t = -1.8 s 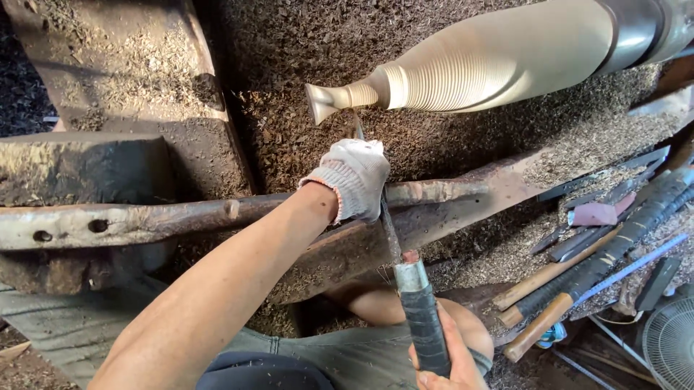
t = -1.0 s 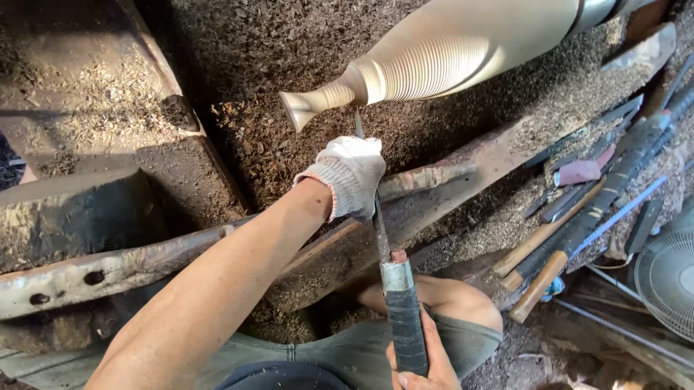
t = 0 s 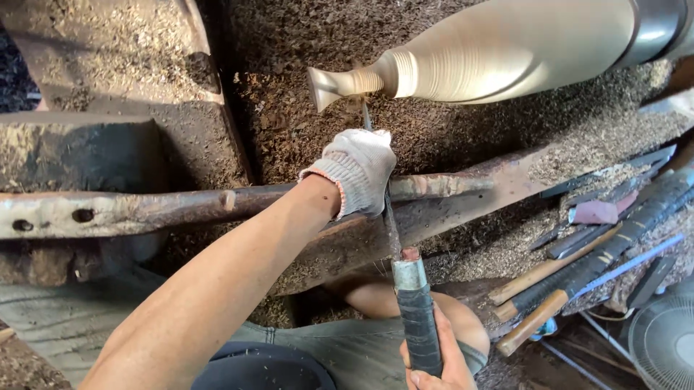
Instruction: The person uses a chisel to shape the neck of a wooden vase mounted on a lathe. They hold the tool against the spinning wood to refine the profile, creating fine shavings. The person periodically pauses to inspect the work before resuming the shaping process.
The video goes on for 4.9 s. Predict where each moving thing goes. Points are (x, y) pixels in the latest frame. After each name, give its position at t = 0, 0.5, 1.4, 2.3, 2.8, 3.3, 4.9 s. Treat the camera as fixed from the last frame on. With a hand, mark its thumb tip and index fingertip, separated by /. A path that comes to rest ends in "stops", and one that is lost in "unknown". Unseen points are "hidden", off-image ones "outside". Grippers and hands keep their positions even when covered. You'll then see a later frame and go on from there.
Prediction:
long chisel with black-wrapped handle: (408, 269) (417, 265) (392, 274) (410, 269) (420, 265) (399, 276) (416, 269)
right hand: (415, 375)/(427, 297) (435, 373)/(438, 292) (382, 383)/(401, 305) (420, 374)/(432, 300) (440, 367)/(443, 290) (400, 389)/(413, 305) (436, 367)/(444, 296)

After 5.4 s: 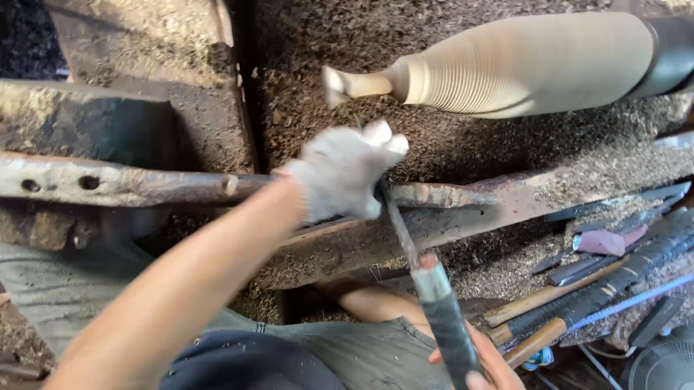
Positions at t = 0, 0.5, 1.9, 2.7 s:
long chisel with black-wrapped handle: (428, 278) hidden (406, 275) (391, 281)
left hand: (369, 185)/(378, 151) (346, 90)/(343, 70) (371, 185)/(371, 160) (374, 193)/(381, 159)

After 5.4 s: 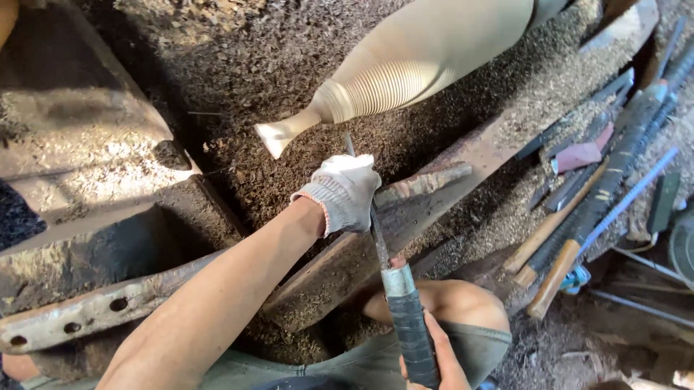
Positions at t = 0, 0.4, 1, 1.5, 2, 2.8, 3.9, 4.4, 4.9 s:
long chisel with black-wrapped handle: (396, 277) (391, 278) (399, 276) (395, 280) (393, 281) (400, 269) (371, 286) (387, 277) (404, 275)
left hand: (360, 222)/(358, 202) (357, 218)/(356, 201) (355, 223)/(343, 200) (361, 221)/(355, 189) (362, 223)/(355, 192) (353, 218)/(342, 201) (344, 223)/(342, 198) (348, 219)/(340, 199) (358, 223)/(347, 203)
right hand: (409, 370)/(422, 313) (399, 372)/(417, 313) (421, 367)/(431, 306) (403, 384)/(422, 313) (401, 389)/(419, 315) (430, 373)/(432, 298) outside/(393, 326) unknown

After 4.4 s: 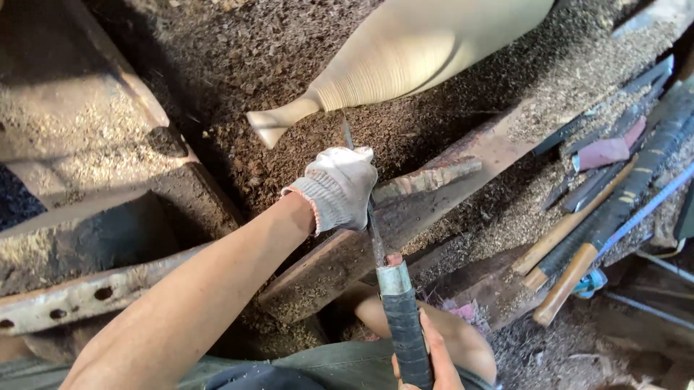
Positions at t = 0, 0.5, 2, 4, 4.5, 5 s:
long chisel with black-wrapped handle: (393, 275) (410, 274) (397, 283) (391, 288) (401, 279) (422, 272)
left hand: (356, 212)/(348, 191) (366, 217)/(356, 195) (367, 223)/(365, 192) (367, 228)/(398, 186) (371, 222)/(382, 187) (382, 221)/(374, 195)

